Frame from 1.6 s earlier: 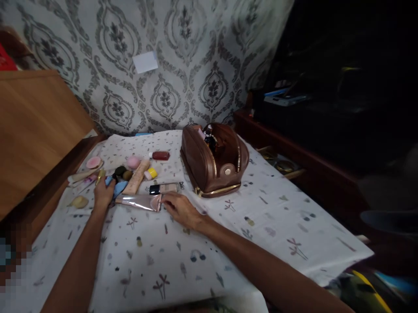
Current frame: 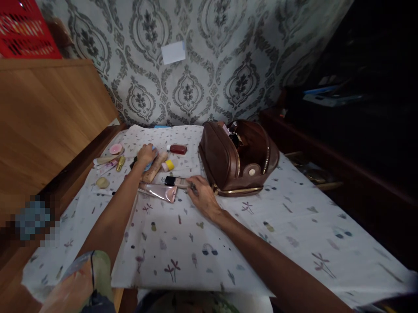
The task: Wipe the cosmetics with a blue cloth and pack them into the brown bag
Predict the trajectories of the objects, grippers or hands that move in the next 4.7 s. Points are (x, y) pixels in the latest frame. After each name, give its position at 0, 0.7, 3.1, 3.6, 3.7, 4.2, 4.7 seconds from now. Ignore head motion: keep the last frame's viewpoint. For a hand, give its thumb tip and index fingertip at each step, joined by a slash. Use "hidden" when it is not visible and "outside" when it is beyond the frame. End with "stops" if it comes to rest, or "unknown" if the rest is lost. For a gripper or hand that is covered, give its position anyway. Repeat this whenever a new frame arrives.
blue cloth: (150, 159) (158, 149) (124, 163) (127, 167) (126, 168) (125, 169) (147, 192)
round pink compact: (116, 149) (116, 149) (125, 147) (127, 157) (131, 154) (126, 152) (179, 185)
pink egg-shaped sponge: (155, 151) hidden (178, 158) stops
left hand: (155, 149)/(153, 148) (162, 149)/(158, 142) (127, 148)/(120, 143) (131, 158)/(131, 152) (132, 158)/(132, 149) (132, 155)/(125, 145) (178, 194)/(183, 172)

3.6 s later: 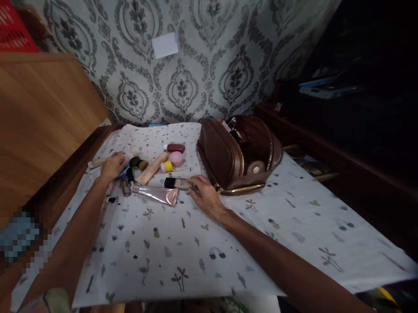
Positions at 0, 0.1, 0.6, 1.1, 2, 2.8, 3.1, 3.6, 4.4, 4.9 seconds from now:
blue cloth: (123, 170) (122, 171) (121, 172) (148, 198) (183, 188) (166, 192) (165, 192) (161, 193) (164, 187) (167, 187)
round pink compact: (122, 159) (127, 156) (122, 154) (186, 188) (188, 190) (183, 188) (185, 191) (185, 191) (181, 190) (184, 186)
left hand: (126, 160)/(126, 154) (128, 160)/(127, 151) (127, 157)/(119, 147) (180, 197)/(184, 173) (188, 202)/(192, 184) (181, 200)/(165, 175) (178, 201)/(169, 177) (165, 192)/(164, 179) (174, 199)/(164, 175) (171, 194)/(166, 175)
right hand: (191, 189)/(184, 183) (190, 189)/(184, 183) (191, 189)/(184, 184) (185, 191)/(184, 184) (182, 200)/(181, 191) (187, 194)/(187, 179) (189, 184)/(186, 184) (187, 199)/(183, 181) (186, 190)/(187, 191) (187, 194)/(186, 185)

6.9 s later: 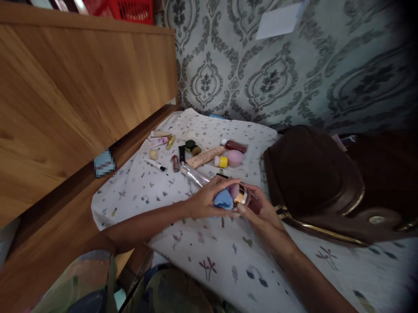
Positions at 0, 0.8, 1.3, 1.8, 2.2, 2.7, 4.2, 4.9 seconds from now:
blue cloth: (223, 199) (223, 201) (222, 199) (216, 195) (251, 175) (351, 157) (339, 182) (336, 183)
round pink compact: (238, 195) (236, 197) (245, 202) (239, 198) (278, 204) outside hidden hidden
left hand: (240, 219)/(245, 179) (238, 221)/(247, 184) (239, 208)/(240, 183) (234, 176)/(226, 176) (288, 170)/(262, 170) (392, 150)/(382, 144) (367, 185)/(378, 183) (366, 187)/(376, 183)
right hand: (238, 200)/(236, 185) (241, 197)/(231, 184) (250, 204)/(242, 184) (249, 200)/(236, 184) (240, 215)/(265, 175) outside unknown

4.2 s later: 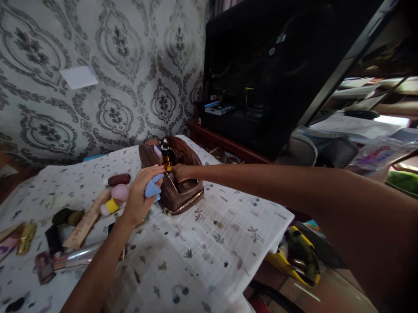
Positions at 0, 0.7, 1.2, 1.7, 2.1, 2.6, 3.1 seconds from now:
blue cloth: (153, 186) (154, 187) (149, 188) (127, 226) (129, 236) (132, 238) (107, 238)
left hand: (161, 180)/(167, 174) (162, 182)/(167, 174) (157, 182)/(161, 174) (132, 214)/(132, 206) (138, 233)/(135, 218) (134, 233)/(138, 223) (102, 228)/(109, 218)

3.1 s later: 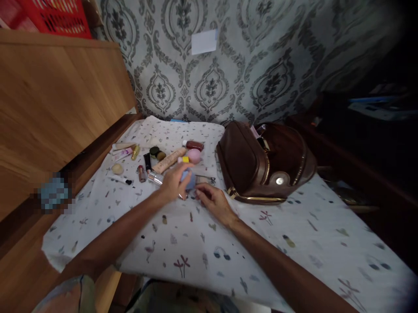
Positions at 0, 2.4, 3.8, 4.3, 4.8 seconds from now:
blue cloth: (188, 179) (164, 180) hidden (167, 169) (198, 163)
shiny rose-silver tube: (159, 180) (180, 189) (190, 181) (198, 176) (239, 166)
left hand: (188, 170)/(192, 167) (174, 175)/(169, 180) unknown
right hand: (196, 192)/(193, 191) (196, 194)/(196, 186) (204, 193)/(206, 171) (230, 185)/(216, 170) (252, 171)/(243, 152)

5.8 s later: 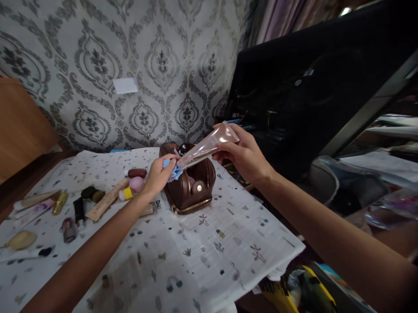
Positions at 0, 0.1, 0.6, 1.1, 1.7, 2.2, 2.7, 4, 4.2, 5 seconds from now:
blue cloth: (172, 169) (174, 171) (167, 184) (167, 185) (168, 183) (169, 183) (169, 183) (168, 182) (168, 183) (171, 185)
shiny rose-silver tube: (208, 145) (212, 143) (195, 157) hidden hidden (195, 169) (194, 165) stops
left hand: (179, 159)/(181, 160) (178, 163)/(182, 163) (173, 177)/(179, 174) (173, 178)/(179, 175) (174, 179)/(180, 175) stops
right hand: (213, 143)/(212, 130) (214, 143)/(213, 130) (200, 158)/(193, 152) (194, 155)/(187, 152) (195, 160)/(192, 157) (197, 158)/(193, 154) (198, 149)/(199, 139) (194, 154)/(194, 159) (192, 153)/(193, 158) (209, 172)/(209, 159)

